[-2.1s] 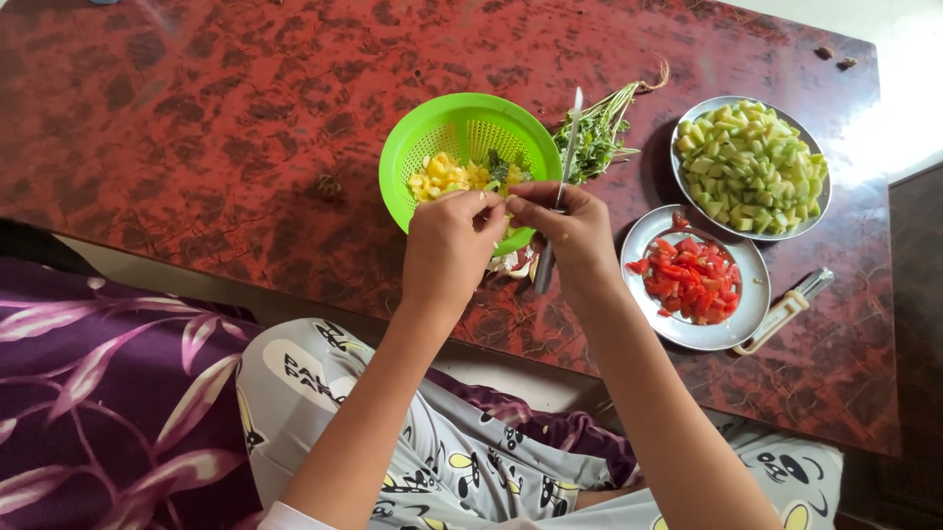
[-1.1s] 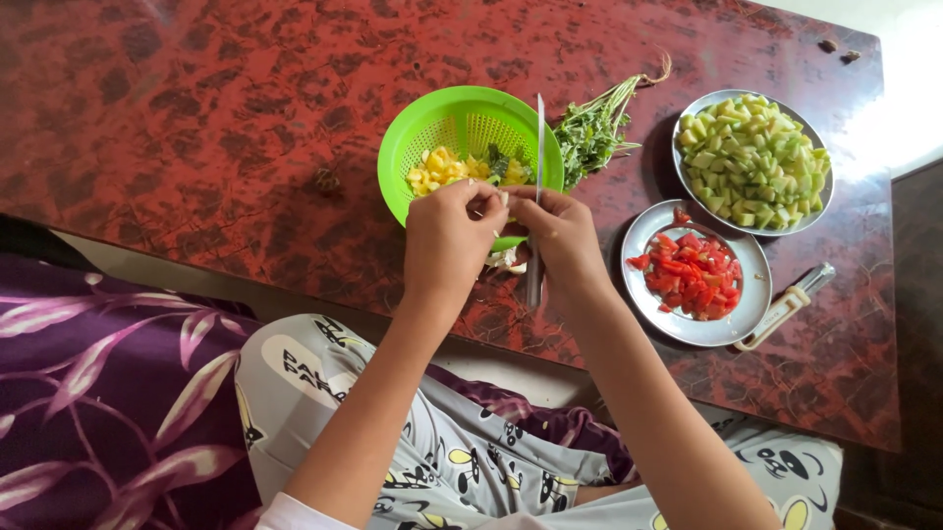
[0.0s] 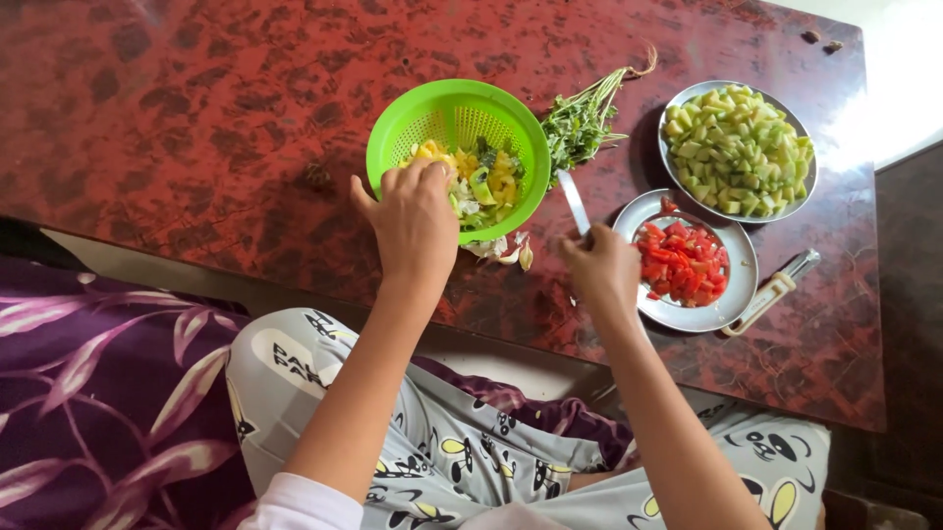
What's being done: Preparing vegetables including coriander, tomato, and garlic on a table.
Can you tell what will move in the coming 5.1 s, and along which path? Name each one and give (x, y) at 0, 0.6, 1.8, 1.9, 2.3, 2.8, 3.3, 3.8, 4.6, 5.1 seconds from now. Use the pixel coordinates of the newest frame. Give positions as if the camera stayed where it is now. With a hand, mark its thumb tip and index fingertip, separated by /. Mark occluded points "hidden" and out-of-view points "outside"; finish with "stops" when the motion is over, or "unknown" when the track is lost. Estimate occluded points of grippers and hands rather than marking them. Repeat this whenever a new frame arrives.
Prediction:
steel kitchen knife: (585, 233) (522, 272) (566, 267) (579, 270) (598, 277) (543, 219) (520, 200) (515, 184) (507, 179) (540, 169)
garlic clove with pinkish skin: hidden hidden hidden hidden (560, 255) (511, 200) (503, 192) (495, 187) (479, 183) (484, 182)
left hand: (441, 190)/(441, 171) (441, 183)/(443, 161) (485, 205)/(490, 195) (504, 210)/(505, 195) (557, 269)/(556, 241) (504, 203)/(505, 193) (496, 194)/(499, 189) (486, 192)/(493, 183) (472, 178)/(479, 169) (472, 187)/(476, 181)
right hand: (561, 242)/(571, 244) (516, 276)/(514, 254) (552, 274)/(559, 275) (561, 255)/(558, 259) (583, 247)/(576, 253) (544, 196)/(529, 210) (519, 177)/(500, 208) (509, 167)/(489, 200) (483, 176)/(501, 201) (517, 189)/(540, 177)

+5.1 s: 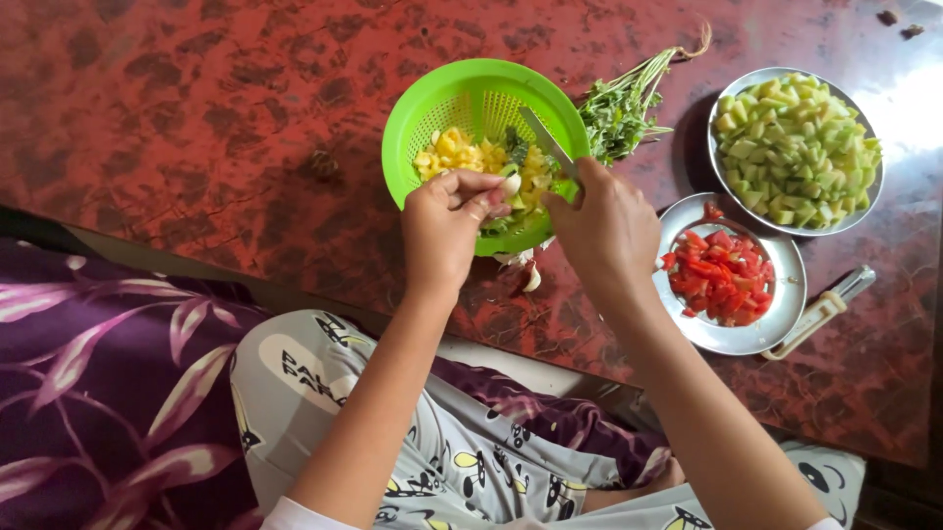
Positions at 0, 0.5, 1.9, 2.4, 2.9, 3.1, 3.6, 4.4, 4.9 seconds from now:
steel kitchen knife: (575, 174) (574, 183) (577, 192) (575, 198) (578, 197) (579, 201) (578, 199) (570, 213) (570, 210)
garlic clove with pinkish skin: (508, 185) (528, 186) (529, 184) (529, 187) (528, 193) (527, 195) (528, 191) (533, 202) (546, 209)
left hand: (494, 190)/(499, 183) (511, 196)/(514, 181) (518, 201)/(508, 190) (519, 200)/(518, 185) (521, 208)/(517, 204) (518, 201)/(511, 200) (521, 200)/(518, 183) (530, 217)/(528, 209) (537, 226)/(538, 215)
right hand: (546, 197)/(573, 183) (536, 192)/(533, 181) (532, 193)/(531, 196) (541, 194)/(525, 192) (539, 202)/(528, 197) (538, 208)/(530, 204) (540, 203)/(532, 185) (544, 214)/(531, 211) (549, 225)/(541, 220)

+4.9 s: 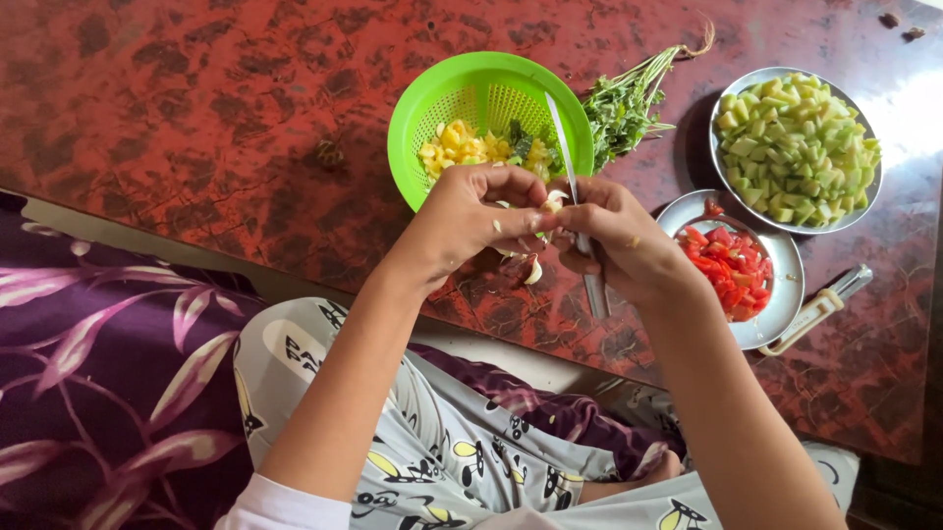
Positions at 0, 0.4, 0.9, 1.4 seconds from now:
left hand: (543, 219)/(545, 208) (541, 195)/(542, 191) stops
right hand: (555, 218)/(547, 214) (541, 206)/(545, 194) (550, 204)/(560, 198) (548, 199)/(553, 199)

